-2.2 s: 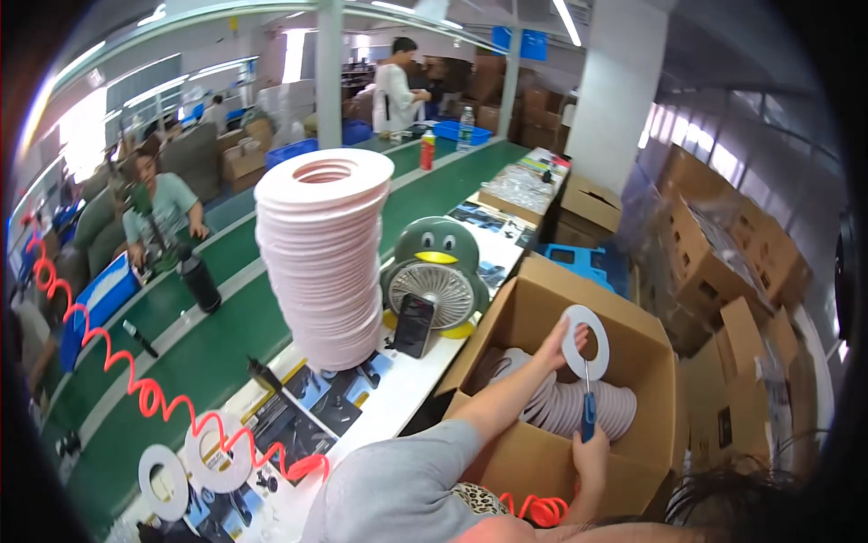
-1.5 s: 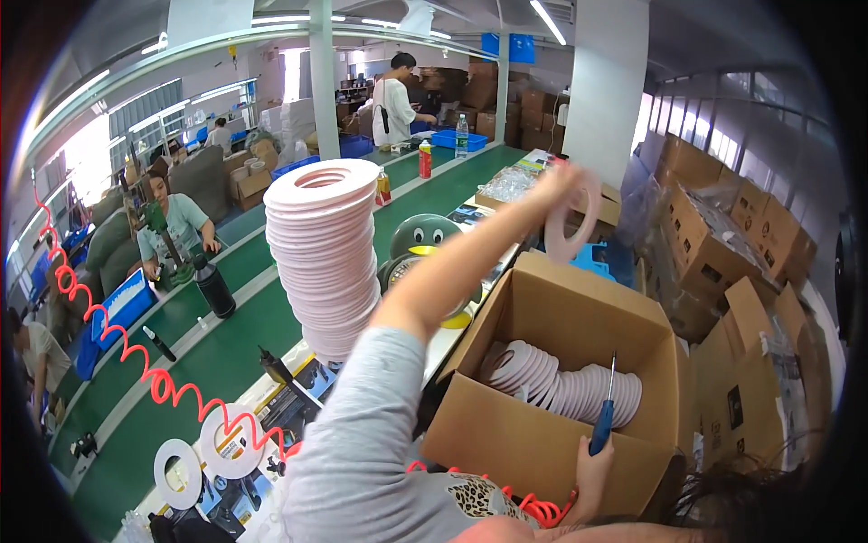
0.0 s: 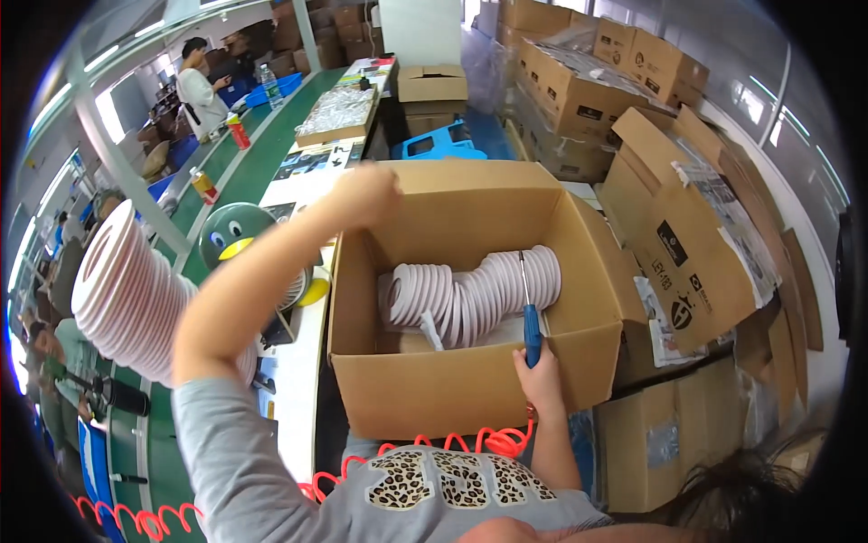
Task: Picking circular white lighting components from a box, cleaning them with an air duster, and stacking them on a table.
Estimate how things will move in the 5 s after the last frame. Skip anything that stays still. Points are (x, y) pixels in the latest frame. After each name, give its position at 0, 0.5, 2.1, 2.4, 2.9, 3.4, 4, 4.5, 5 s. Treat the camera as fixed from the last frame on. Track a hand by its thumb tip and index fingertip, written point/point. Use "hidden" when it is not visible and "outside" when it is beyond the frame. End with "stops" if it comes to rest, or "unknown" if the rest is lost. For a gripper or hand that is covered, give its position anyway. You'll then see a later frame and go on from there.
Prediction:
blue air duster gun with red coiled hose: (532, 331) (528, 347) (490, 336) (499, 329) (486, 297) (496, 285) (482, 301) (464, 355) (472, 359)
white plastic ring: (399, 295) (395, 297) (454, 222) (462, 230) (481, 248) (474, 252) (470, 252) (434, 247) (434, 265)
left hand: (379, 200)/(376, 196) (406, 304)/(401, 304) (468, 273)/(465, 244) (471, 282)/(476, 254) (477, 300)/(484, 276) (470, 304)/(478, 279) (468, 302)/(472, 279) (463, 271)/(445, 255) (432, 241)/(436, 250)
right hand: (517, 352)/(527, 344) (517, 363)/(528, 351) (489, 366)/(497, 348) (495, 356)/(506, 341) (488, 326)/(494, 313) (497, 311)/(503, 300) (489, 328)/(491, 317) (473, 379)/(471, 353) (483, 385)/(481, 356)

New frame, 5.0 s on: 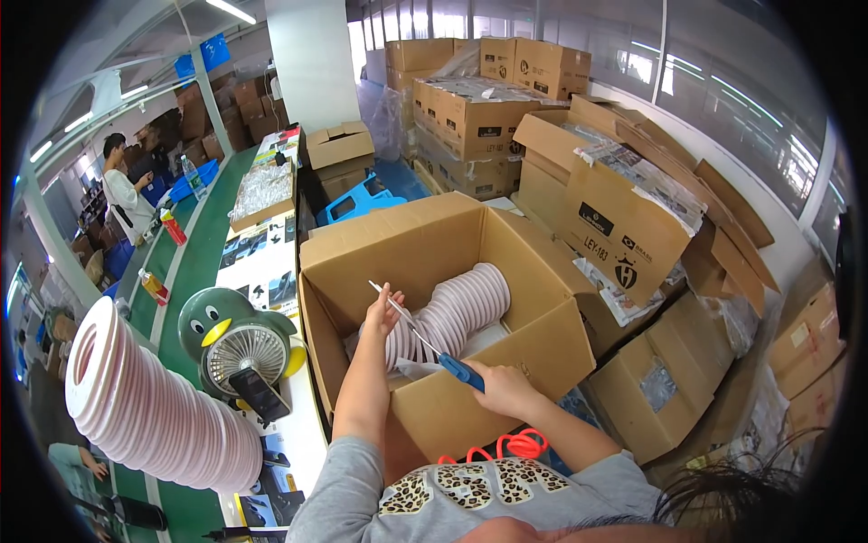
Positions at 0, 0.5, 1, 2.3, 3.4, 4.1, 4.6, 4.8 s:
blue air duster gun with red coiled hose: (458, 369) (441, 376) (441, 375) (492, 339) (491, 343) (493, 353) (491, 346) (490, 345)
white plastic ring: (395, 305) (400, 287) (411, 292) (128, 193) (85, 356) stops
white plastic ring: hidden hidden hidden hidden hidden (373, 348) (369, 367) (367, 364)
left hand: (386, 285)/(391, 292) (380, 276)/(394, 279) (388, 280)/(403, 283) (196, 243)/(161, 215) (285, 294)/(268, 252) (387, 353)/(377, 353) (376, 351)/(371, 356) (370, 333)/(367, 336)
right hand: (477, 387)/(465, 364) (461, 392)/(449, 370) (460, 391)/(449, 368) (492, 364)/(496, 340) (489, 366)/(494, 352) (492, 369)/(498, 342) stops

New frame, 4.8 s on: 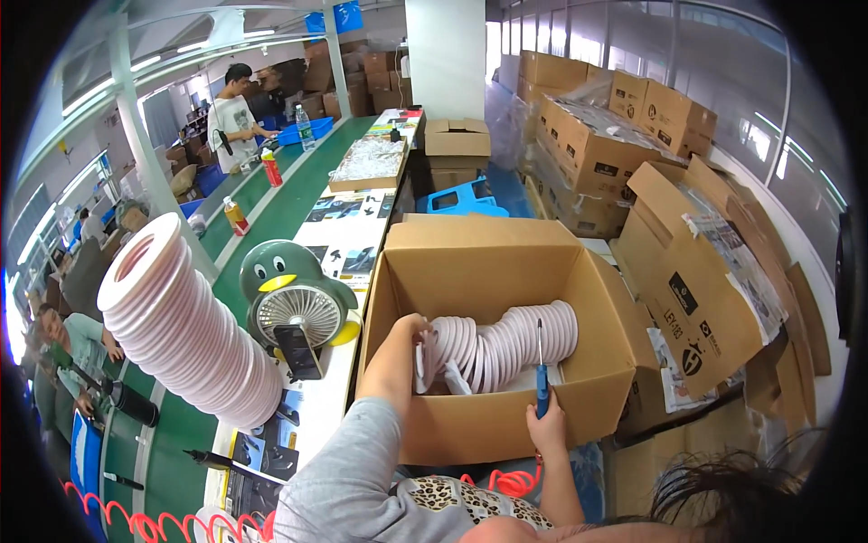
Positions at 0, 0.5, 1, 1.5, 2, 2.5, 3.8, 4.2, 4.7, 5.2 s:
blue air duster gun with red coiled hose: (542, 387) (539, 383) (496, 362) (478, 324) (486, 325) (517, 321) (476, 347) (500, 353) (546, 364) (546, 364)
white plastic ring: (420, 358) (504, 281) (490, 265) (491, 266) (476, 266) (470, 261) (479, 271) (489, 275) (502, 190) (104, 188)
left hand: (435, 331)/(431, 333) (477, 268)/(487, 270) (448, 276)/(467, 266) (448, 274)/(468, 268) (442, 273)/(459, 266) (442, 271)/(450, 261) (443, 270)/(459, 266) (458, 266)/(473, 266) (451, 182)/(470, 172) (66, 229)/(82, 200)
right hand: (534, 407)/(549, 385) (530, 403)/(547, 381) (498, 383)/(504, 362) (487, 346)/(487, 336) (497, 350)/(496, 342) (521, 348)/(522, 336) (486, 369)/(485, 350) (503, 379)/(509, 358) (535, 389)/(545, 379) (535, 386)/(542, 376)

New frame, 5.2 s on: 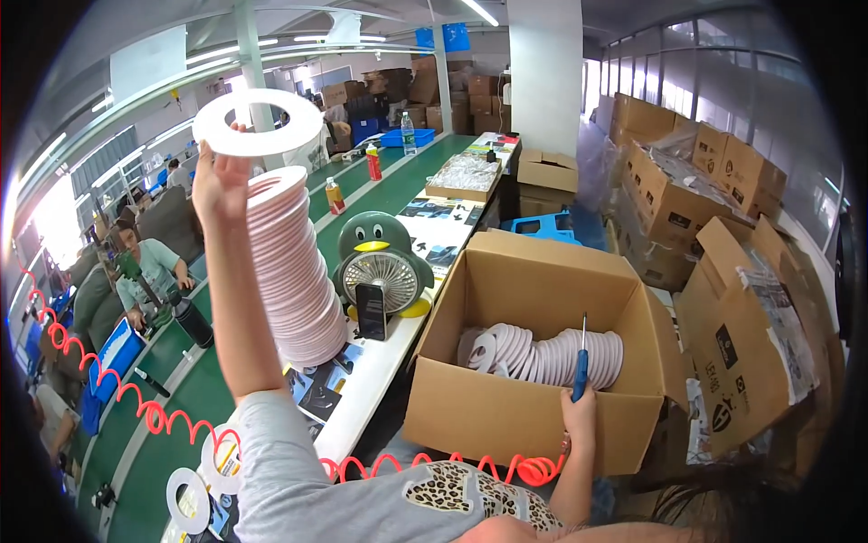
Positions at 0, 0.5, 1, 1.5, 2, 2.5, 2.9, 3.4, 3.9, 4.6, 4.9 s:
blue air duster gun with red coiled hose: (580, 372) (581, 374) (581, 377) (582, 379) (577, 385) (578, 383) (565, 381) (558, 365) (557, 367) (552, 370) (565, 366)
white plastic ring: (258, 122) (252, 176) (253, 195) stops
white plastic ring: (483, 353) (483, 353) (483, 353) (483, 353) (483, 360) (491, 346) (552, 289) (568, 320) (542, 313) (551, 279) (558, 286)
left hand: (201, 144)/(218, 130) (192, 170)/(210, 178) (197, 169)/(184, 185) (475, 324)/(472, 319) (498, 362)/(493, 356) (508, 325)/(499, 327) (547, 324)/(551, 315) (547, 347)/(554, 344) (535, 345)/(542, 334) (544, 319)/(554, 301) (548, 328)/(559, 312)
right hand: (567, 390)/(575, 383) (566, 392)/(575, 391) (566, 393)/(578, 382) (568, 396)/(582, 382) (565, 396)/(580, 388) (560, 395)/(578, 381) (559, 401)/(575, 385) (556, 386)/(565, 376) stops

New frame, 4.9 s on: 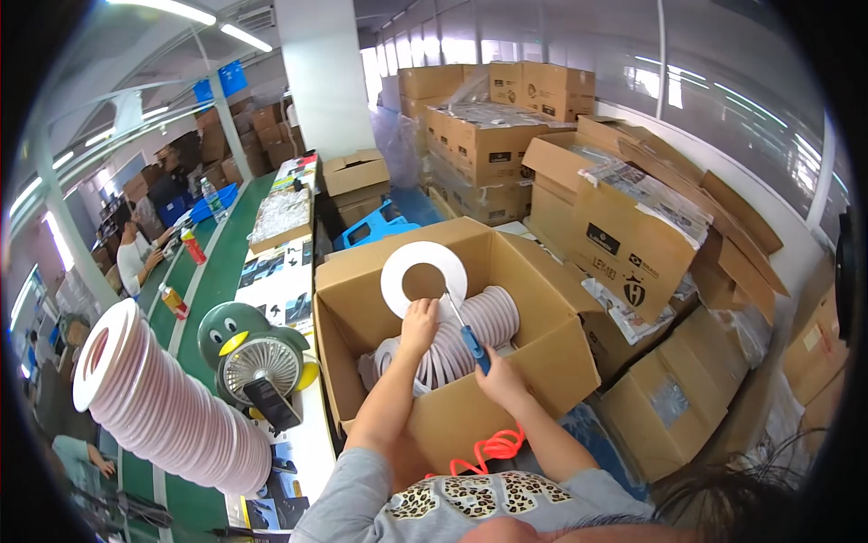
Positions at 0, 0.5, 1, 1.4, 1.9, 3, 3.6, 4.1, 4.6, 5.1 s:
blue air duster gun with red coiled hose: (473, 346) (466, 373) (476, 365) (478, 371) (482, 371) (453, 362) (433, 352) (458, 324) (423, 352) (440, 349)
white plastic ring: (423, 281) (382, 292) (339, 265) (284, 313) (287, 319) stops
white plastic ring: hidden hidden hidden (393, 366) (393, 366) (412, 280) (401, 278) (398, 280) (403, 277) (399, 293)
left hand: (434, 321)/(436, 302) (416, 319)/(403, 299) (376, 284)/(364, 274) (305, 300)/(300, 300) (385, 318)/(383, 318) (371, 283)/(388, 278) (369, 306)/(385, 289) (364, 308)/(379, 290) (367, 306)/(385, 290) (364, 304)/(381, 297)
right hand: (476, 370)/(480, 352) (473, 392)/(473, 371) (477, 384)/(483, 370) (476, 390)/(482, 376) (483, 388)/(489, 379) (462, 381)/(466, 362) (450, 371)/(448, 356) (467, 346)/(469, 332) (440, 370)/(436, 354) (452, 369)/(449, 354)

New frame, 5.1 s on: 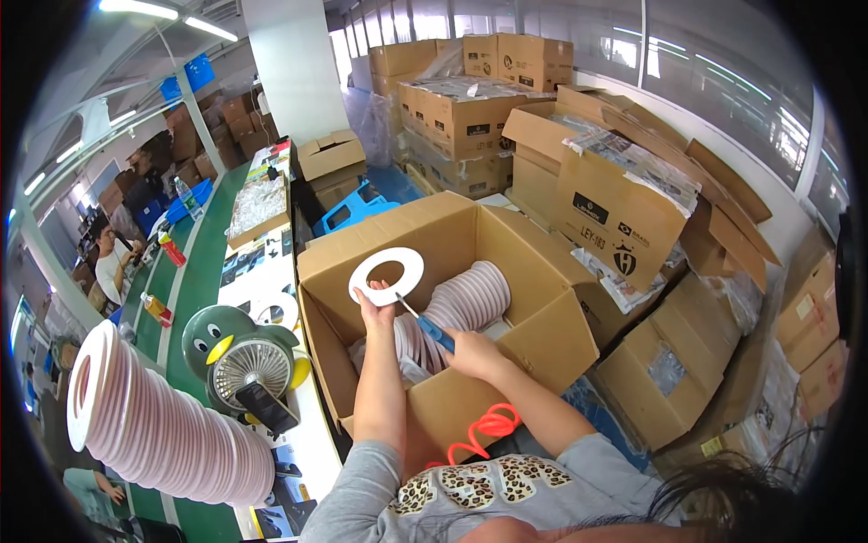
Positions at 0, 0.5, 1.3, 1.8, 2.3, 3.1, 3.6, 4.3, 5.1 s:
blue air duster gun with red coiled hose: (434, 331) (456, 333) (504, 327) (489, 329) (498, 331) (474, 320) (442, 320) (447, 300) (438, 315)
white plastic ring: (387, 276) (378, 265) (286, 309) (270, 311) stops
white plastic ring: hidden hidden (384, 338) (384, 338) (384, 337) (413, 278) (417, 278) (414, 275) (420, 267)
left hand: (350, 289)/(367, 281) (344, 286)/(359, 276) (272, 291)/(281, 290) (367, 299)/(375, 308) (382, 323)/(381, 334) (423, 315)/(419, 300) (427, 312)/(424, 304) (428, 316)/(424, 299) (429, 300)/(430, 288)
right hand: (448, 351)/(444, 335) (464, 353)/(466, 336) (494, 348)/(499, 339) (493, 349)/(499, 344) (493, 350)/(499, 343) (486, 340)/(486, 327) (458, 340)/(455, 326) (462, 321)/(461, 308) (453, 334)/(452, 323)

